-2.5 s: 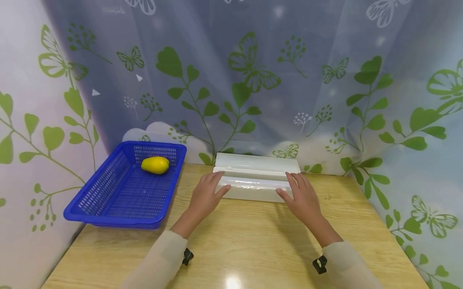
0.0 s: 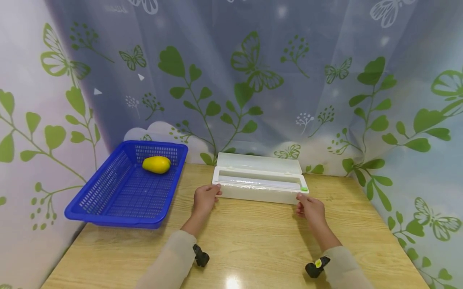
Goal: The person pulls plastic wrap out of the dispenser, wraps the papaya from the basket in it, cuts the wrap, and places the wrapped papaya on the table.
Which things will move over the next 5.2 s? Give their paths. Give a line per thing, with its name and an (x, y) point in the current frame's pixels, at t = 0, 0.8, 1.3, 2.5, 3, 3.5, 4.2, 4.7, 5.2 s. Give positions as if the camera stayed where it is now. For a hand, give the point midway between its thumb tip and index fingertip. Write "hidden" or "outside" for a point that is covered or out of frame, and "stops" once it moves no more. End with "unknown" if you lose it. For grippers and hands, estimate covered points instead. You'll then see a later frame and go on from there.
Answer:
clear plastic wrap sheet: (259, 186) (259, 187) (259, 185) (260, 184) (260, 183) (259, 181) (259, 179) (259, 176) (259, 174)
left hand: (221, 184) (220, 184) (221, 183) (222, 178) (221, 177) (221, 175) (220, 168) (221, 165) (220, 161)
right hand: (295, 193) (296, 191) (295, 189) (296, 185) (296, 185) (297, 179) (296, 176) (297, 174) (299, 170)

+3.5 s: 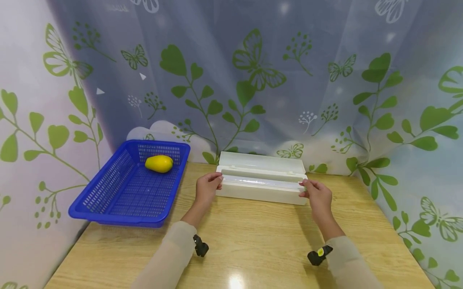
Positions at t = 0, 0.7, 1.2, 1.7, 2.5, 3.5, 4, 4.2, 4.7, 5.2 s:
clear plastic wrap sheet: (261, 181) (261, 178) (261, 175) (261, 173) (261, 168) (263, 161) (264, 157) (264, 155) (265, 151) (266, 147)
left hand: (223, 174) (222, 167) (223, 164) (222, 160) (221, 152) (221, 138) (221, 130) (221, 126) (222, 118) (222, 109)
right hand: (300, 179) (299, 175) (300, 173) (302, 170) (304, 159) (309, 146) (312, 140) (313, 138) (317, 130) (321, 123)

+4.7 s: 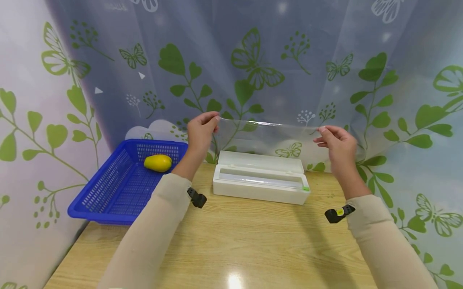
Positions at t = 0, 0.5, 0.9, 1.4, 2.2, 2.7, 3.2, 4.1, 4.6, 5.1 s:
clear plastic wrap sheet: (264, 149) (265, 146) (266, 141) (267, 136) (270, 141) (269, 164) (271, 197) (264, 236) (263, 242) (262, 244)
left hand: (221, 117) (221, 108) (221, 100) (220, 91) (217, 103) (206, 143) (200, 196) (200, 259) (207, 272) (210, 277)
right hand: (315, 128) (319, 121) (323, 113) (326, 105) (339, 118) (351, 159) (358, 211) (341, 275) (329, 288) unknown

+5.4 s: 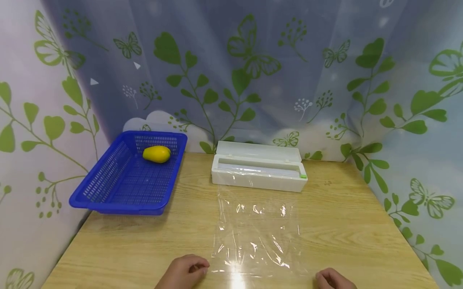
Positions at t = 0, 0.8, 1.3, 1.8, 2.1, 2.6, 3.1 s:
left hand: (211, 263) (209, 261) (209, 265) (208, 265) (206, 267) (204, 269) (202, 256)

